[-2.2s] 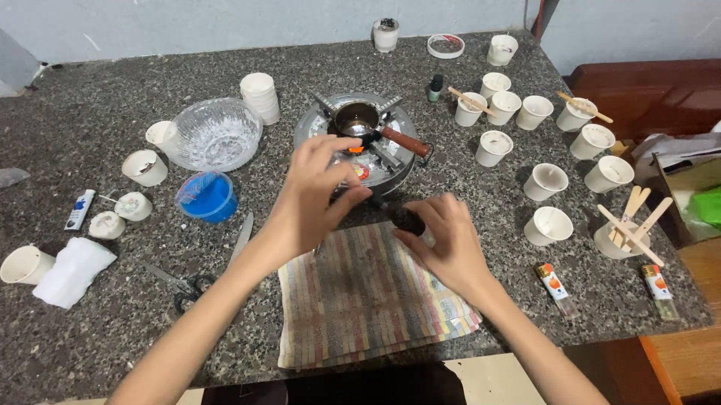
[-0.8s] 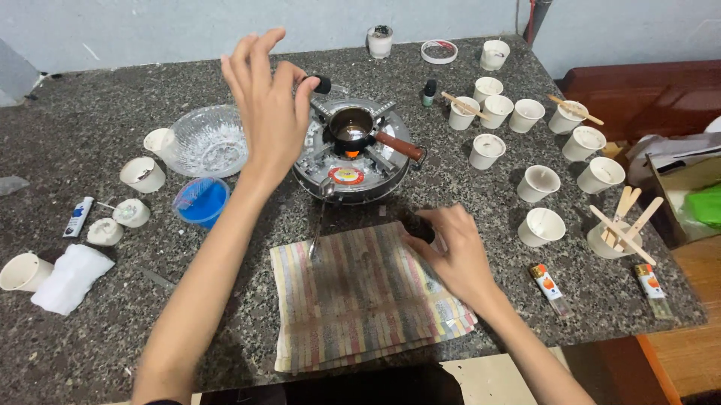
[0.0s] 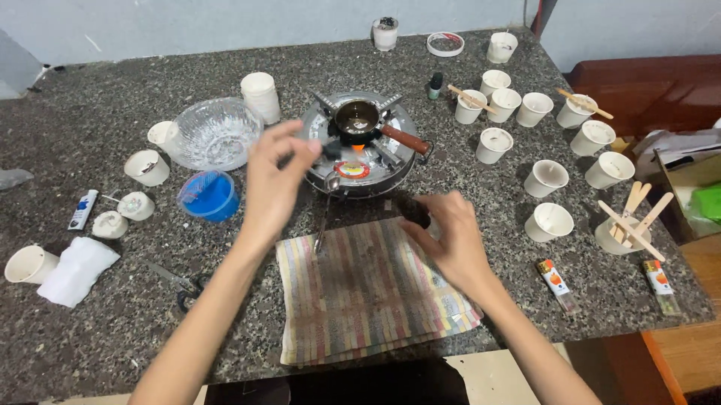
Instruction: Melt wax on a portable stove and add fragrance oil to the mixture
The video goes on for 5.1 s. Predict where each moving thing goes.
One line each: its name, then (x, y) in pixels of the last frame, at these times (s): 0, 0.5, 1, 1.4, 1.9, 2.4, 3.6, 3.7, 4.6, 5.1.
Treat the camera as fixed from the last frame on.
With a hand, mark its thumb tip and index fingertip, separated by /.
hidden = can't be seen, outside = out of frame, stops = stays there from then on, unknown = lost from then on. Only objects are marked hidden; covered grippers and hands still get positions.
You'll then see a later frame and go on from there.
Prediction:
dark glass oil bottle: (412, 210) (411, 215) (415, 217) (407, 220) (407, 229) (407, 229) (415, 244) (414, 246) (585, 56) (542, 79)
black dropper cap: (331, 149) (356, 190) (358, 192) (377, 203) (383, 217) (384, 218) (392, 232) (394, 232) (617, 45) (581, 52)
left hand: (318, 137)/(319, 159) (349, 184)/(343, 192) (354, 186)/(347, 193) (386, 208)/(379, 199) (395, 208)/(375, 210) (392, 211)/(369, 214) (407, 243)/(384, 226) (410, 244)/(387, 226) (406, 202)/(405, 172) (380, 162)/(381, 148)
right hand: (404, 227)/(415, 205) (401, 229)/(410, 208) (404, 233)/(415, 208) (397, 235)/(407, 210) (393, 242)/(402, 220) (396, 236)/(402, 219) (406, 249)/(399, 241) (410, 253)/(402, 246) (576, 57)/(588, 50) (524, 90)/(548, 80)

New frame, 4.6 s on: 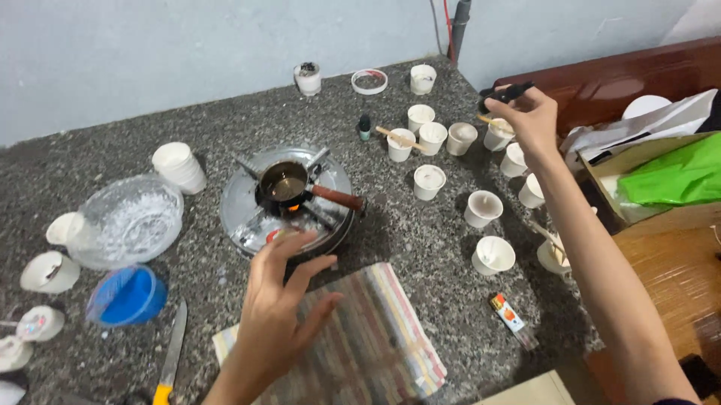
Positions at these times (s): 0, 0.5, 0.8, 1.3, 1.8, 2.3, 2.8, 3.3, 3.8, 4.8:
dark glass oil bottle: (493, 99) (465, 110) (462, 112) (449, 122) stops
black dropper cap: (518, 89) (491, 97) (476, 102) (455, 109) stops
metal spoon: (263, 274) (263, 274) (263, 274) (263, 274) (263, 274) (241, 284) (209, 206) (234, 189) (242, 183) (252, 186)
left hand: (337, 293)/(331, 258) (307, 245)/(306, 228) (300, 239)/(300, 223) (262, 268)/(247, 239) (253, 316)/(232, 323) (246, 314)/(243, 318) (196, 216)/(191, 218) (234, 172)/(230, 193) (238, 169)/(235, 180) (253, 174)/(248, 187)
right hand: (486, 100)/(496, 93) (451, 121)/(471, 109) (445, 118)/(470, 97) (427, 114)/(442, 95) (363, 215)/(361, 198) (344, 202)/(345, 190) (324, 204)/(339, 201) (328, 206)/(339, 207) (316, 195)/(332, 210) (318, 192)/(337, 212)

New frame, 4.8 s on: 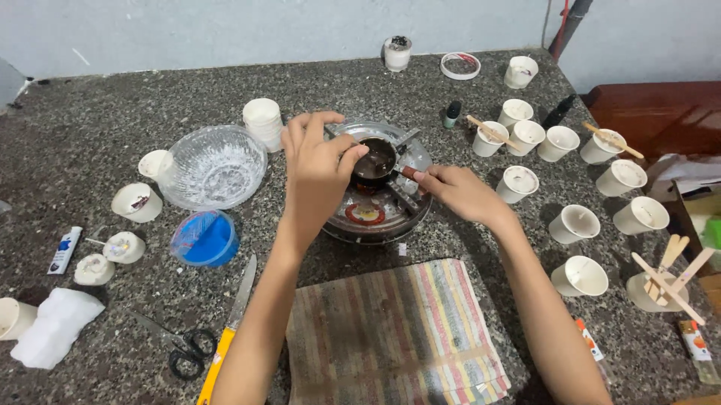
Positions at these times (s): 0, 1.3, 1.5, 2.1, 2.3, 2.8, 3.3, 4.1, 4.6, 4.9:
small metal pot with wooden handle: (374, 160) (397, 174) (393, 190) (387, 206) (385, 196) (402, 188) (396, 166) (383, 152) stops
metal spoon: (370, 155) (394, 232) (390, 239) (386, 301) (375, 282) (407, 269) (404, 231) (382, 210) (377, 230) (368, 221)
left hand: (366, 143)/(353, 156) (370, 165)/(353, 176) (370, 177)/(356, 180) (363, 215)/(349, 219) (342, 208)/(329, 212) (381, 201)/(368, 212) (376, 188)/(362, 189) (354, 195)/(344, 192) (350, 208)/(342, 205) (343, 206)/(337, 206)
right hand: (417, 173)/(429, 198) (450, 196)/(446, 217) (447, 215)/(442, 231) (436, 233)/(435, 249) (433, 230)/(433, 242) (447, 225)/(444, 237) (440, 198)/(441, 216) (424, 177)/(423, 194) (422, 177)/(421, 193) (417, 177)/(418, 193)

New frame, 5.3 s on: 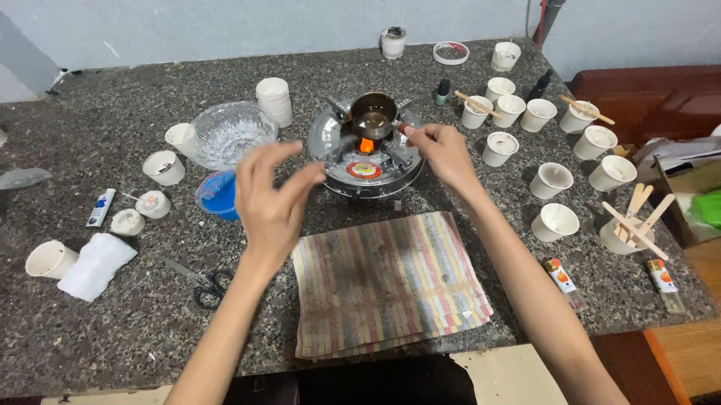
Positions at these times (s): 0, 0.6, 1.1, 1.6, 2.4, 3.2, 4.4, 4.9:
metal spoon: (337, 180) (338, 205) (340, 209) (340, 209) (340, 209) (340, 209) hidden (362, 107)
white paper cup with wick: (554, 223) (554, 223) (554, 223) (554, 223) (537, 219) (384, 255) stops
left hand: (320, 174)/(320, 169) (324, 248)/(332, 238) (474, 306)/(490, 302) (566, 296)/(544, 298) (506, 252)/(490, 211) (395, 274)/(380, 234) (281, 161)/(279, 176) (353, 95)/(341, 105)
right hand: (407, 129)/(408, 147) (408, 133)/(408, 152) (410, 132)/(411, 152) (414, 130)/(414, 147) (414, 125)/(415, 141) (419, 134)/(422, 153) (423, 137)/(424, 152) (409, 130)/(410, 145)

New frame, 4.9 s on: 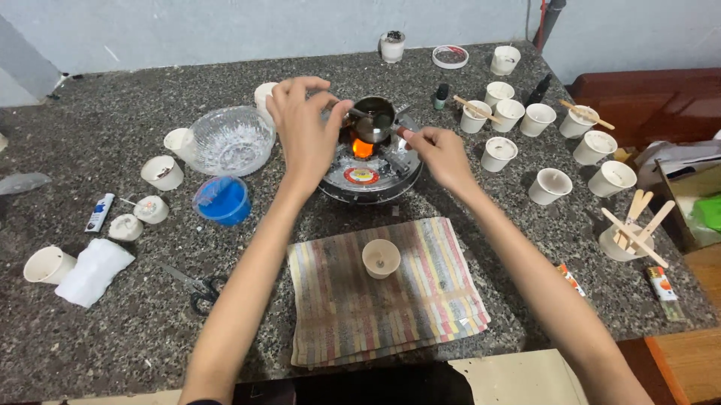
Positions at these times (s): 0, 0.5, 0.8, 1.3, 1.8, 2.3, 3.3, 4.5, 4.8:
left hand: (349, 102)/(337, 112) (350, 102)/(340, 110) (352, 111)/(343, 120) (360, 114)/(352, 119) (344, 118)/(336, 124) (334, 100)/(328, 110) (348, 116)/(338, 122) (354, 118)/(345, 126) (343, 106)/(335, 114)

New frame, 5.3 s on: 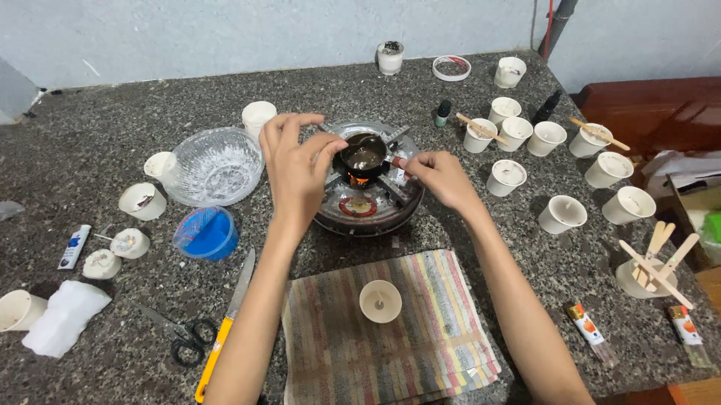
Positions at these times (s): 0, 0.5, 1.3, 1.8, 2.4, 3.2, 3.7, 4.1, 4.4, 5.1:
metal spoon: (354, 144) (344, 147) (334, 157) (343, 151) (346, 144) (354, 149) (342, 137) (352, 145) (355, 151) (360, 153)
left hand: (345, 141)/(337, 149) (339, 139)/(329, 147) (317, 140)/(314, 164) (326, 134)/(325, 157) (338, 142)/(329, 151) (346, 145)/(337, 158) (330, 132)/(324, 143) (344, 139)/(334, 150) (347, 146)/(338, 156) (355, 147)/(341, 155)

